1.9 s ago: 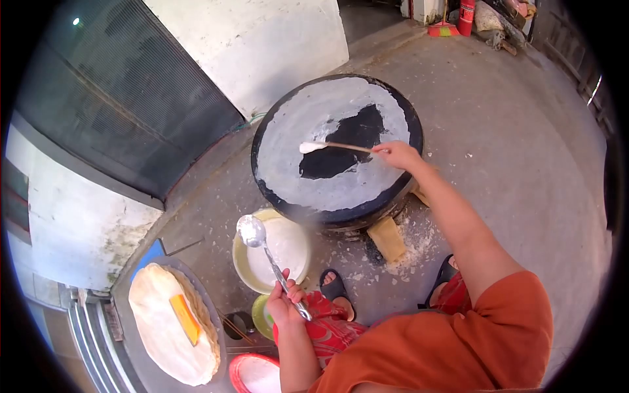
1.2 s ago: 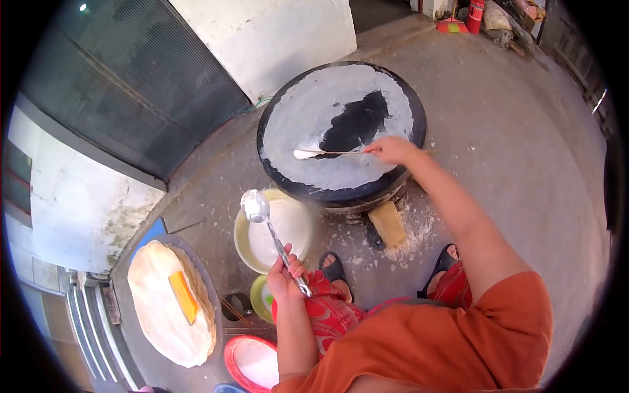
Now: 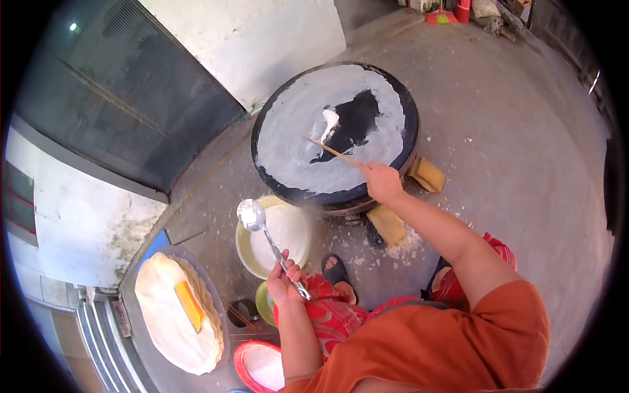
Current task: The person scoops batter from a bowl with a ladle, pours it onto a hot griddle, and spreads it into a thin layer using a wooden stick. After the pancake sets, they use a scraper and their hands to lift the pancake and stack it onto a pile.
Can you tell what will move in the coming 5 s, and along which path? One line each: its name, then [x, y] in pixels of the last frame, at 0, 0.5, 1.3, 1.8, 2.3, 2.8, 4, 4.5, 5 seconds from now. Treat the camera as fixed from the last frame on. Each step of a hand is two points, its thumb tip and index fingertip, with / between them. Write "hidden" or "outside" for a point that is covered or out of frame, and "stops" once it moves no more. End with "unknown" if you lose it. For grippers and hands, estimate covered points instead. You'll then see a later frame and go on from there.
wooden spreading stick: [344, 158] [371, 122] [397, 113] [379, 135] [390, 141] [392, 160] [400, 145] [411, 146] [423, 146]
right hand: [371, 178]/[360, 165] [389, 142]/[385, 134] [414, 125]/[410, 121] [404, 145]/[396, 143] [400, 154]/[395, 150] [406, 166]/[396, 156] [418, 173]/[411, 156] [422, 170]/[422, 158] [439, 159]/[433, 153]

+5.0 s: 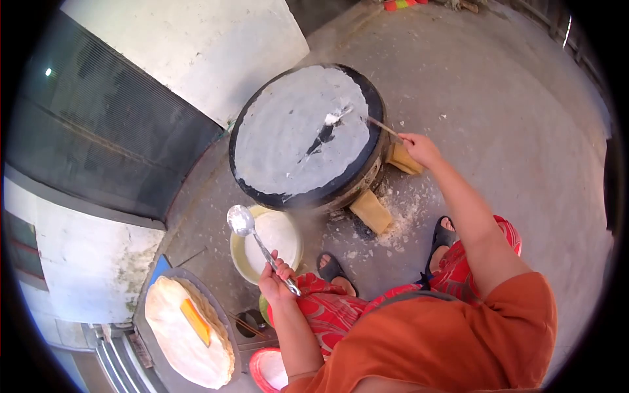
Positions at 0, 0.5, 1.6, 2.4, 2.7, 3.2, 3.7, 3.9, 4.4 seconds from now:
metal ladle: [259, 243] [260, 247] [261, 249] [263, 247] [263, 250] [243, 261] [216, 292] [223, 289] [261, 286]
wooden spreading stick: [387, 130] [361, 162] [374, 147] [383, 158] [356, 181] [277, 220] [286, 246] [285, 242] [362, 187]
left hand: [265, 262]/[274, 251] [267, 262]/[275, 251] [268, 263]/[276, 253] [270, 261]/[278, 251] [269, 261]/[277, 252] [258, 271]/[266, 262] [234, 297]/[241, 289] [238, 296]/[245, 289] [267, 291]/[274, 289]
right hand: [405, 140]/[399, 135] [377, 169]/[371, 165] [398, 175]/[389, 160] [402, 171]/[397, 165] [382, 195]/[377, 189] [316, 234]/[301, 222] [328, 251]/[313, 244] [332, 252]/[321, 242] [389, 218]/[386, 204]

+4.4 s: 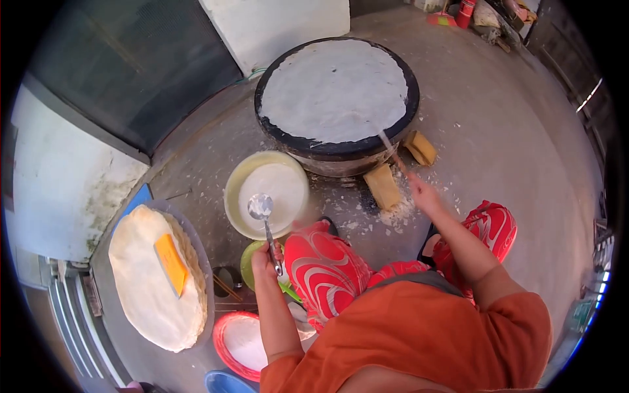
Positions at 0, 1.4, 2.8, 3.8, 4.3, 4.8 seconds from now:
wooden spreading stick: [393, 152] [373, 104] [376, 135] [392, 136] [284, 215] [271, 246]
green plastic spoon: [290, 292] [290, 292] [290, 292] [290, 292] [290, 292] [222, 288]
left hand: [266, 240]/[274, 240] [302, 266]/[283, 249] [300, 265]/[284, 250] [291, 268]/[277, 252] [297, 281]/[279, 282] [288, 290]/[292, 289]
right hand: [411, 187]/[410, 174] [387, 116]/[380, 107] [396, 152]/[388, 144] [403, 177]/[405, 153] [315, 212]/[299, 203] [285, 235]/[281, 236]

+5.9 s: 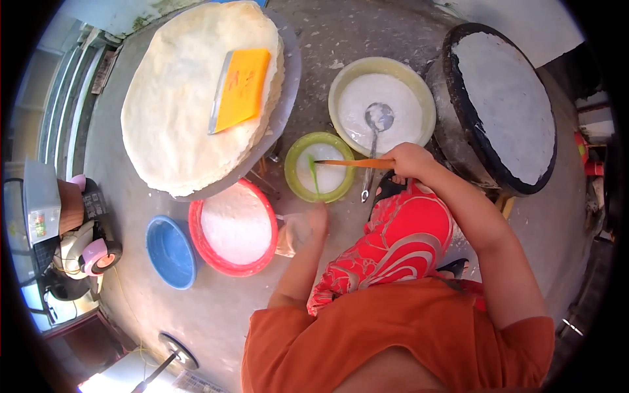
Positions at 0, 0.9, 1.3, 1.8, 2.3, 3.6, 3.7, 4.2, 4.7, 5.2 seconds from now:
wooden spreading stick: [366, 163] [428, 159] [439, 153] [438, 155] [430, 157] [442, 125] [430, 124] [426, 127] stops
green plastic spoon: [314, 177] [325, 181] stops
orange scraper: [240, 89] [240, 89] [240, 89] [240, 89] [240, 89] [240, 89] [240, 89] [241, 78] [477, 174] [558, 194]
left hand: [320, 202]/[323, 206] [340, 212]/[329, 203] [341, 214]/[332, 206] [342, 214]/[334, 207] [340, 214]/[332, 205] [306, 143]/[289, 119] [278, 121]/[255, 98] [241, 103]/[227, 111] [466, 201]/[479, 183] [460, 226]/[464, 196]
right hand: [394, 166]/[385, 162] [455, 181]/[450, 169] [464, 183]/[462, 168] [461, 180]/[455, 168] [453, 180]/[448, 168] [449, 168]/[451, 147] [435, 160]/[436, 139] [428, 192]/[427, 180] [521, 202]/[533, 189] [558, 197]/[562, 198]

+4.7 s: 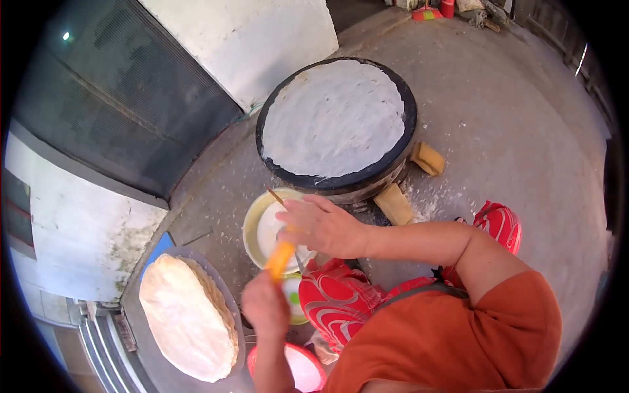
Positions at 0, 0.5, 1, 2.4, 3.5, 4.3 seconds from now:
orange scraper: [280, 257] [423, 100] [378, 60] [361, 193] [369, 196] [365, 172]
left hand: [278, 283]/[269, 271] [313, 283]/[293, 271] [315, 236]/[300, 228] [313, 251]/[298, 245] [338, 247]/[325, 231] [327, 156]/[326, 155]
right hand: [306, 241]/[299, 227] [426, 100]/[432, 93] [386, 57]/[389, 45] [357, 213]/[355, 211] [386, 198]/[387, 184] [383, 171]/[374, 169]

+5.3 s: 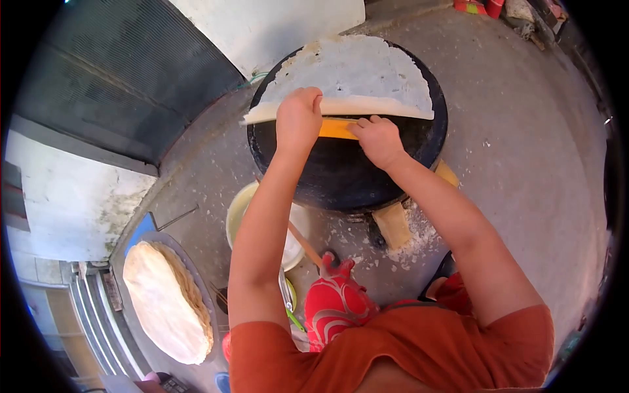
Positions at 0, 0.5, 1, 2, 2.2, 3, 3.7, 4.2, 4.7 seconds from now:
orange scraper: [339, 128] [378, 194] [352, 94] [446, 175] [417, 197] [86, 259] [225, 309] [201, 263] [158, 297]
large thin pancake: [344, 81] [344, 97] [340, 56] [336, 134] [296, 163] [113, 250] [162, 311] [160, 321] [160, 321]
left hand: [319, 99]/[318, 96] [322, 161]/[324, 156] [277, 59]/[275, 56] [280, 193]/[279, 194] [213, 172]/[208, 172] [80, 304]/[80, 303] [191, 360]/[187, 355] [209, 345]/[194, 335] [169, 311]/[168, 311]
right hand: [360, 138]/[356, 134] [404, 203]/[393, 196] [366, 96]/[364, 94] [471, 153]/[464, 147] [416, 146]/[413, 121] [41, 237]/[40, 230] [194, 286]/[176, 276] [200, 256]/[206, 258] [222, 280]/[226, 265]

